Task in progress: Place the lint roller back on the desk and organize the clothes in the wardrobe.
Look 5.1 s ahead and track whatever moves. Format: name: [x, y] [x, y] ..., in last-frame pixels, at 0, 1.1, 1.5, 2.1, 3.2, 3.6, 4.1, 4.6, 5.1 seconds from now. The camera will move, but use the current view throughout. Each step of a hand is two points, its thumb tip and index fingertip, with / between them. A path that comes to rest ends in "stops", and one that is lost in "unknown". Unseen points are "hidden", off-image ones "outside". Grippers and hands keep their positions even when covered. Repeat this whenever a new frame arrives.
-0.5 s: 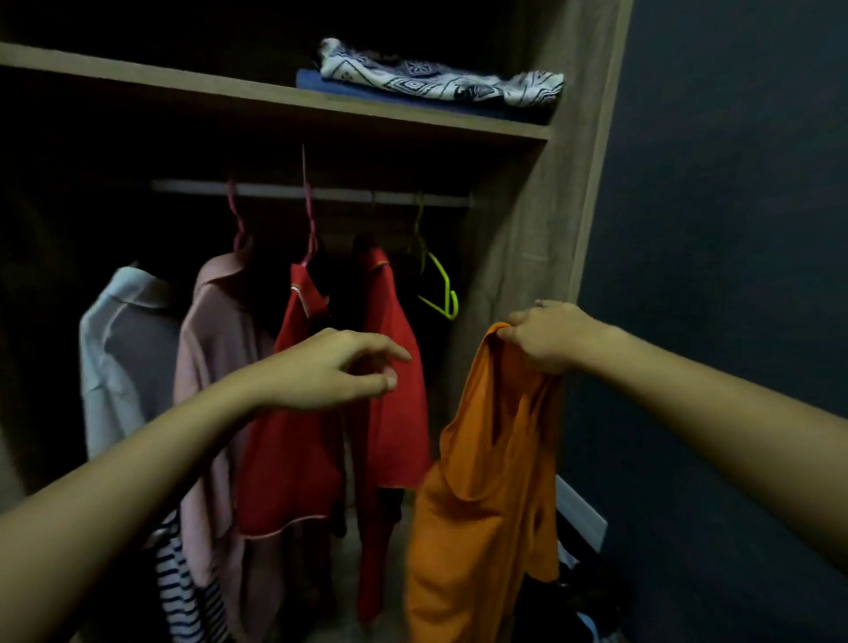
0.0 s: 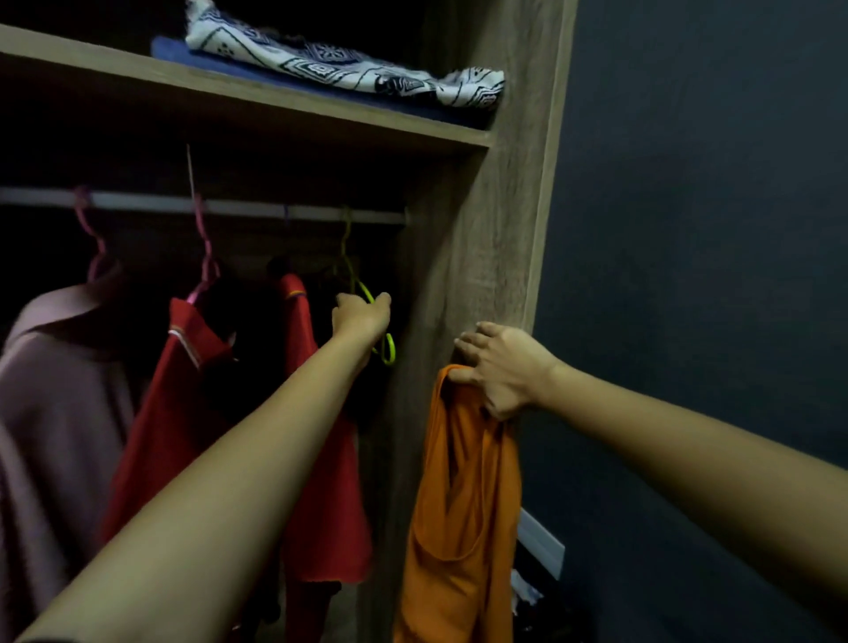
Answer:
orange T-shirt: [461, 517] [435, 556] [387, 607] outside outside hidden outside outside outside
lime green plastic hanger: [363, 292] [282, 370] outside [59, 529] outside outside [117, 571] [150, 555] [274, 498]
left hand: [386, 293]/[351, 299] [140, 419]/[160, 385] outside outside outside outside outside outside outside/[21, 605]
right hand: [469, 394]/[436, 361] [449, 394]/[420, 356] [418, 411]/[399, 356] [163, 474]/[163, 360] [161, 639]/[204, 549] [269, 523]/[270, 564] [360, 487]/[338, 518] [364, 453]/[344, 478] [418, 378]/[406, 369]

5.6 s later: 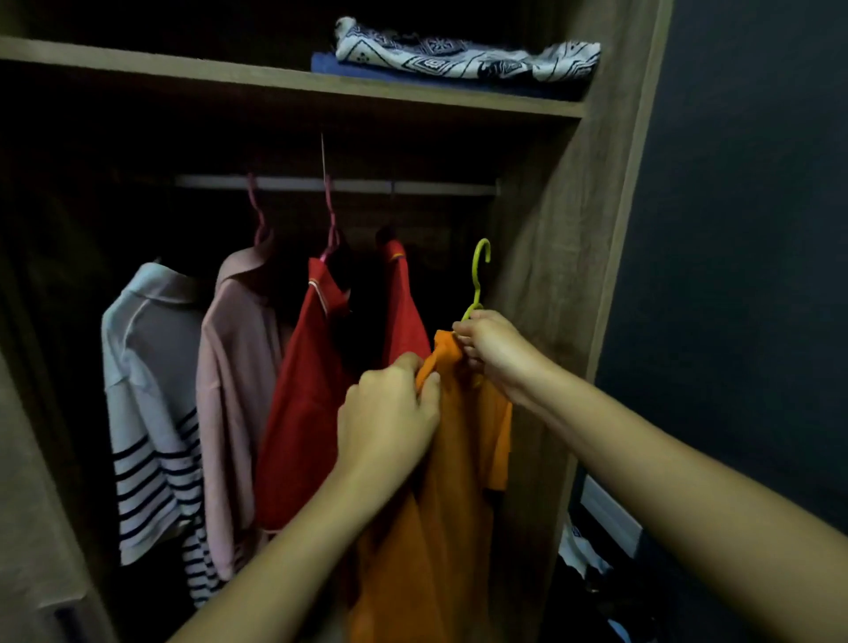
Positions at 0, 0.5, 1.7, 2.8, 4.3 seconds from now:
orange T-shirt: [431, 504] [489, 386] [472, 384] [362, 584] [362, 584]
lime green plastic hanger: [470, 312] [472, 241] [453, 234] hidden hidden
wooden sliding wardrobe door: [29, 544] hidden hidden outside [216, 447]
left hand: [448, 359]/[432, 358] [424, 269]/[385, 252] [401, 278]/[385, 264] outside/[25, 468] [396, 469]/[422, 415]
right hand: [450, 324]/[456, 325] [459, 277]/[452, 262] [473, 296]/[486, 252] outside [425, 606]/[403, 563]

